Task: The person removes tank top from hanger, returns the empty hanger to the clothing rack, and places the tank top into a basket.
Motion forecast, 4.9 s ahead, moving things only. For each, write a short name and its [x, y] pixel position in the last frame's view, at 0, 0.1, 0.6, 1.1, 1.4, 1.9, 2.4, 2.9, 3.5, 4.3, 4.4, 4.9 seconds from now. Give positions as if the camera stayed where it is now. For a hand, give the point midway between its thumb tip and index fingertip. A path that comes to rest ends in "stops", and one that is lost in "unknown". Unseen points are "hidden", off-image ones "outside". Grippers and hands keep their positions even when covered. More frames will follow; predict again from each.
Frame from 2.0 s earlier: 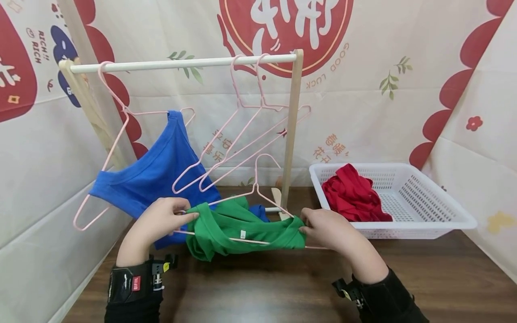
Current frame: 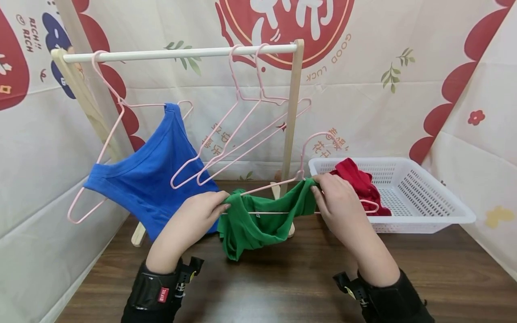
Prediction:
green tank top: [260, 220] [261, 220] [264, 217] [264, 212] [266, 211] [272, 215] [279, 226] [277, 226] [278, 228] [275, 230] stops
pink wire hanger: [297, 196] [298, 196] [307, 192] [320, 186] [325, 183] [320, 184] [314, 188] [303, 188] [264, 174] [232, 166] [228, 166] [218, 158]
left hand: [238, 207] [240, 207] [232, 202] [218, 197] [216, 200] [225, 205] [230, 206] [211, 191] [161, 179] [115, 174] [112, 174] [103, 173]
right hand: [318, 187] [318, 187] [326, 183] [344, 174] [348, 171] [344, 172] [337, 174] [329, 180] [326, 182] stops

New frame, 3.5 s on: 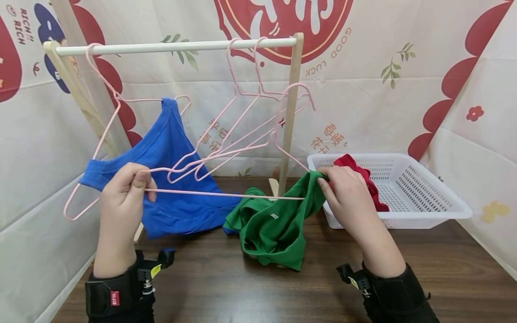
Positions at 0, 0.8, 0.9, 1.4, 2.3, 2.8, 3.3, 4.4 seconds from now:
green tank top: [276, 224] [273, 226] [272, 226] [272, 228] [292, 246] stops
pink wire hanger: [263, 170] [231, 162] [227, 162] [216, 155] [230, 163] [239, 170] [240, 176] [155, 125]
left hand: [159, 175] [112, 171] [108, 171] [99, 169] [111, 173] [135, 185] [133, 202] [67, 196]
right hand: [325, 178] [324, 178] [324, 179] [325, 182] [327, 179] [338, 184] [341, 185] [332, 202]

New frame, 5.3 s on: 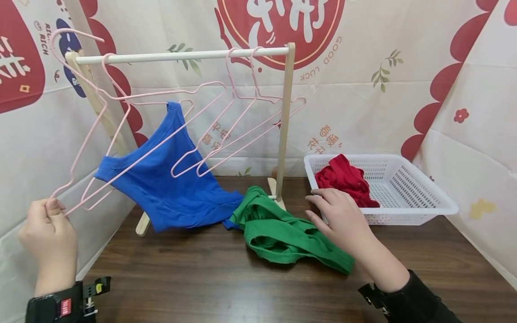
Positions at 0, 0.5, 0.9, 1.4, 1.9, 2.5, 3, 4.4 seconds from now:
green tank top: [284, 232] [284, 232] [284, 232] [284, 232] [284, 232] [284, 232] [284, 232] [268, 228]
pink wire hanger: [129, 124] [162, 130] [177, 125] [196, 119] [211, 122] [213, 126] [218, 124] [218, 124]
left hand: [62, 202] [90, 194] [112, 186] [136, 170] [156, 164] [159, 162] [162, 159] [239, 205]
right hand: [315, 207] [304, 210] [301, 210] [299, 207] [297, 207] unknown

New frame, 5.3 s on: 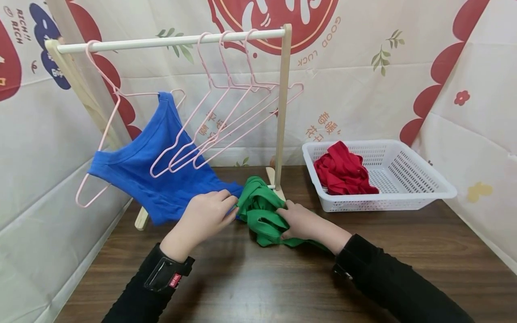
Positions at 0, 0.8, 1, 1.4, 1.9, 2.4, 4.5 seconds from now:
green tank top: [265, 215] [268, 210] [271, 207] [279, 198] [286, 188] [298, 175] [384, 146]
left hand: [245, 206] [247, 207] [247, 206] [247, 205] [247, 199] [253, 188] [282, 180]
right hand: [287, 227] [301, 210] [303, 206] [308, 187] [315, 167] [334, 145] [431, 107]

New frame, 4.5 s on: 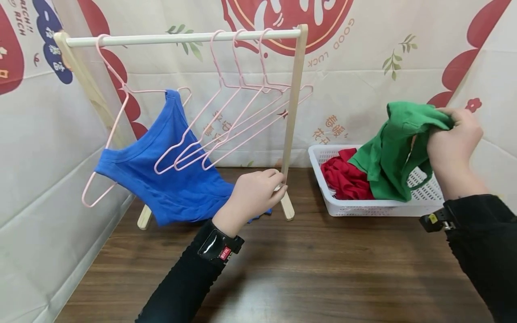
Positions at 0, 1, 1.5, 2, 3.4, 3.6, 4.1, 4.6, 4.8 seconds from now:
green tank top: [397, 151] [399, 162] [400, 168] [407, 169] stops
left hand: [292, 182] [291, 185] [289, 190] [285, 198] [221, 150] [201, 144] [143, 142] [105, 149] [105, 156]

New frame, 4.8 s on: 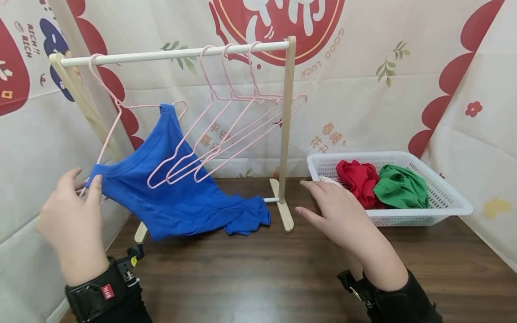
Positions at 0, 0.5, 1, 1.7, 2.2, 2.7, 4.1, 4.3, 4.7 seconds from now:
blue tank top: [168, 185] [169, 184] [170, 183] [171, 181] [170, 175] [177, 175] [192, 195] [194, 198] [195, 200]
pink wire hanger: [130, 138] [132, 136] [135, 136] [138, 133] [138, 126] [143, 123] [176, 153] [179, 157] [187, 161]
left hand: [94, 172] [110, 182] [115, 184] [115, 178] [116, 176] [114, 176] [140, 186] [143, 188] [147, 192]

